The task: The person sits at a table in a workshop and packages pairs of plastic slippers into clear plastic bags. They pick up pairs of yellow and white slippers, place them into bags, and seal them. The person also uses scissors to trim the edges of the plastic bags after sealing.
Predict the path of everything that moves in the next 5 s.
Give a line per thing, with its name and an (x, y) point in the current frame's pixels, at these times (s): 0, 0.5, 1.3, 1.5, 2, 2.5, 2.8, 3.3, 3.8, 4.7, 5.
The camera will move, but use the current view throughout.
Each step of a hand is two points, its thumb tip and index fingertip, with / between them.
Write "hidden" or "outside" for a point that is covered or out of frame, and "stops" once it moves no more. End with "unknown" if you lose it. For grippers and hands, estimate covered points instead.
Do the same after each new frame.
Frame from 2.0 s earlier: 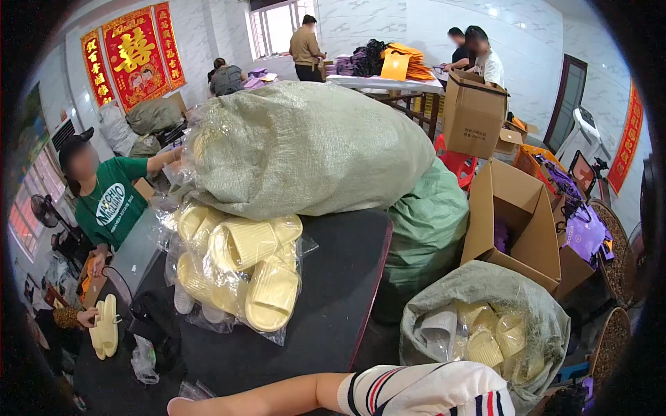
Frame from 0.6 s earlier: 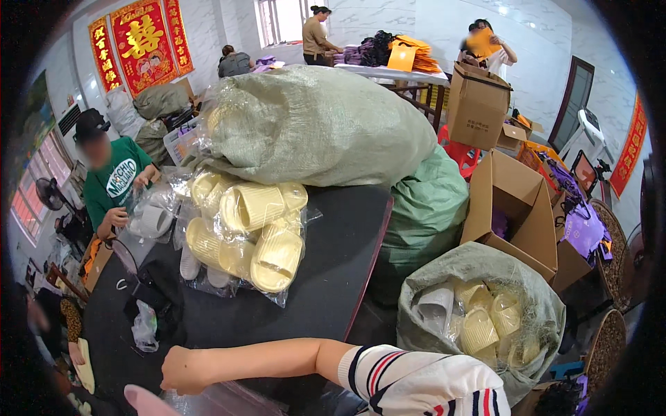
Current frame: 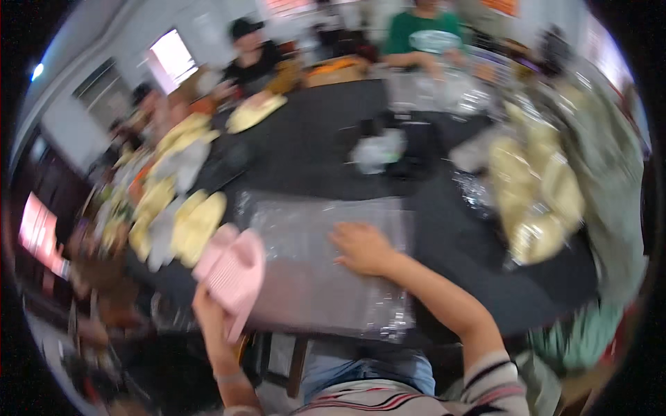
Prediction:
pair of pink slippers: (231, 272) (208, 274) (223, 254) (217, 254) (191, 255) (192, 265) (186, 266) (174, 262) (165, 256) stops
left hand: (218, 289)/(215, 276) (214, 270)/(210, 263) (226, 250)/(227, 240) (218, 251)/(220, 243) (193, 250)/(194, 246) (187, 263)/(189, 257) (203, 279)/(188, 263) (195, 280)/(179, 267) (184, 267)/(171, 260) (224, 249)/(225, 240) (241, 242)/(236, 228)

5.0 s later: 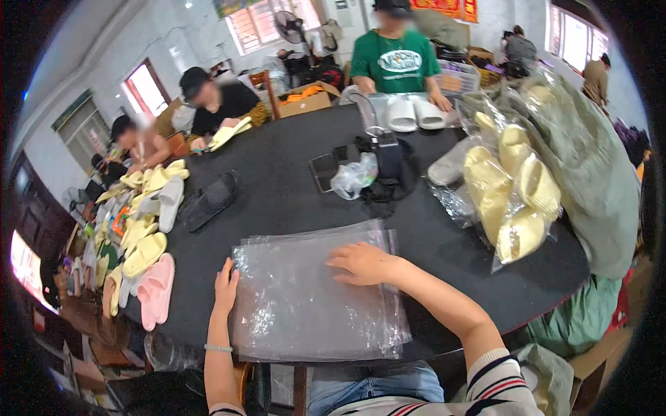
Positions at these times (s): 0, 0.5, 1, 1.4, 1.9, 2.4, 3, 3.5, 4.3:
pair of yellow slippers: (529, 210) (529, 210) (536, 215) (500, 228) (462, 270) (361, 293) (367, 297) (330, 306) (295, 278)
clear plastic bag: (527, 215) (527, 215) (535, 220) (497, 232) (460, 276) (357, 290) (356, 297) (333, 305) (319, 286)
left hand: (237, 273)/(231, 259) (251, 279)/(237, 259) (249, 278)/(238, 260) (246, 279)/(236, 262) (253, 279)/(244, 260) (251, 278)/(240, 260) (253, 278)/(241, 260) (239, 275)/(237, 263) (247, 282)/(237, 264)
right hand: (339, 281)/(329, 260) (354, 259)/(346, 229) (511, 178)/(532, 146) (483, 179)/(503, 133) (477, 227)/(486, 148) (426, 238)/(410, 194) (382, 273)/(362, 241) (343, 267)/(339, 253) (339, 273)/(346, 285)

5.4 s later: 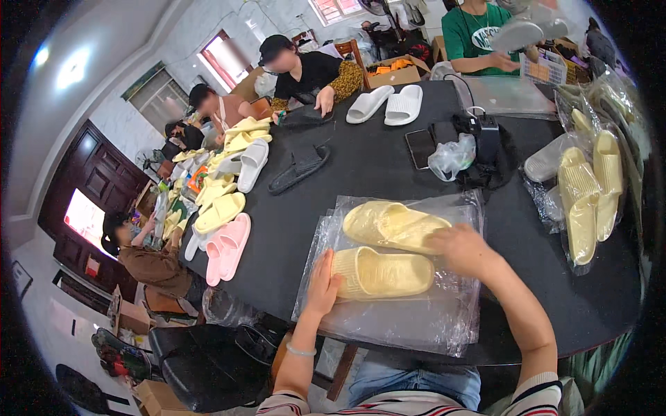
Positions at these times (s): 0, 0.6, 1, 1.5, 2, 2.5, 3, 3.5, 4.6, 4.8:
pair of yellow slippers: (388, 251) (388, 255) (396, 264) (392, 265) (524, 262) (537, 253) (547, 246) (428, 252) (348, 254) (344, 251)
clear plastic bag: (401, 255) (404, 261) (403, 266) (403, 264) (405, 266) (407, 260) (392, 275) stops
left hand: (338, 275)/(329, 251) (335, 272)/(327, 249) (325, 268)/(321, 251) (341, 268)/(337, 248) (356, 281)/(342, 254) (340, 269)/(329, 247) (317, 280)/(300, 254) (363, 289)/(348, 261) (356, 262)/(350, 248) (349, 252)/(341, 239)
right hand: (442, 259)/(428, 244) (429, 274)/(419, 254) (441, 287)/(429, 263) (385, 278)/(386, 269) (526, 268)/(526, 269) (553, 259)/(547, 248) (560, 252)/(555, 241) (442, 276)/(440, 245) (406, 281)/(402, 256) (406, 281)/(402, 256)

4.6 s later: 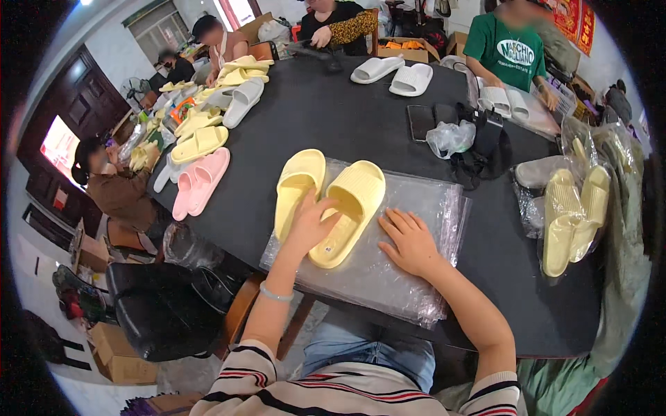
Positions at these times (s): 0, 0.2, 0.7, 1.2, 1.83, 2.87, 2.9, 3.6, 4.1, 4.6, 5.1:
pair of yellow slippers: (329, 206) (324, 202) (248, 187) (242, 183) (229, 170) (229, 176) stops
left hand: (336, 216)/(332, 200) (330, 204)/(324, 189) (240, 193)/(238, 182) (252, 213)/(233, 195) (239, 195)/(222, 182) (233, 280)/(236, 279) (237, 280)/(239, 278) (254, 280)/(254, 280) (254, 285)/(255, 284) (256, 278)/(256, 276) (256, 286)/(257, 284)

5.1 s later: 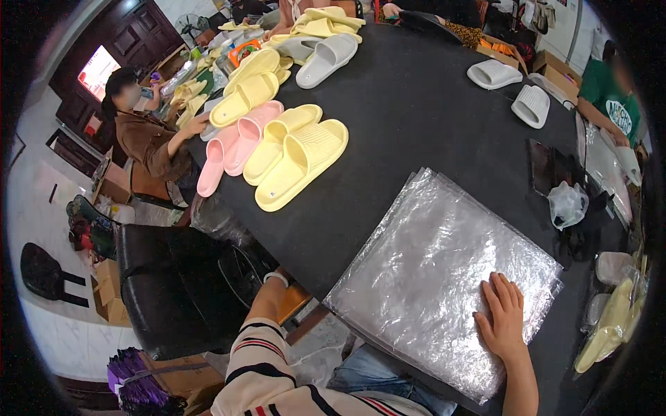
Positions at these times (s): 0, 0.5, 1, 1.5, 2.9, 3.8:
green-handled scissors: hidden hidden (210, 234) (215, 161) (220, 157) (249, 158)
left hand: (288, 270)/(289, 267) (285, 250)/(287, 244) (201, 229)/(213, 229) (216, 145)/(222, 157) (221, 149)/(224, 154) (256, 142)/(254, 151)

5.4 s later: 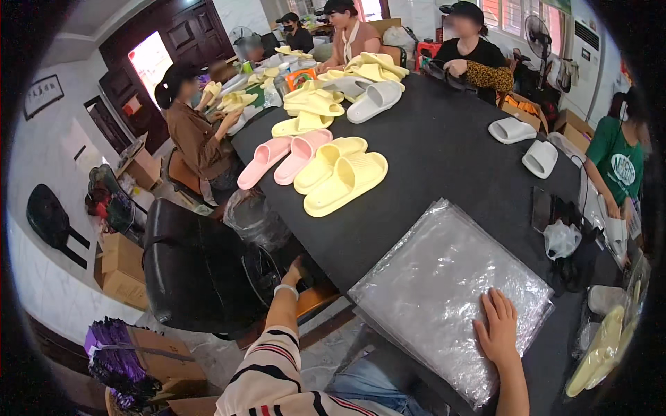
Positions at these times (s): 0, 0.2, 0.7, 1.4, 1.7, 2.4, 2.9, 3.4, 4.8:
left hand: (302, 262)/(304, 254) (310, 267)/(313, 262) (310, 268)/(310, 264) (352, 225)/(352, 203) (465, 261)/(483, 240) (502, 274)/(506, 264) stops
right hand: (475, 323)/(484, 296) (476, 324)/(485, 297) (476, 324)/(486, 297) (464, 316)/(475, 291) (460, 314)/(472, 288) (454, 301)/(466, 282) stops

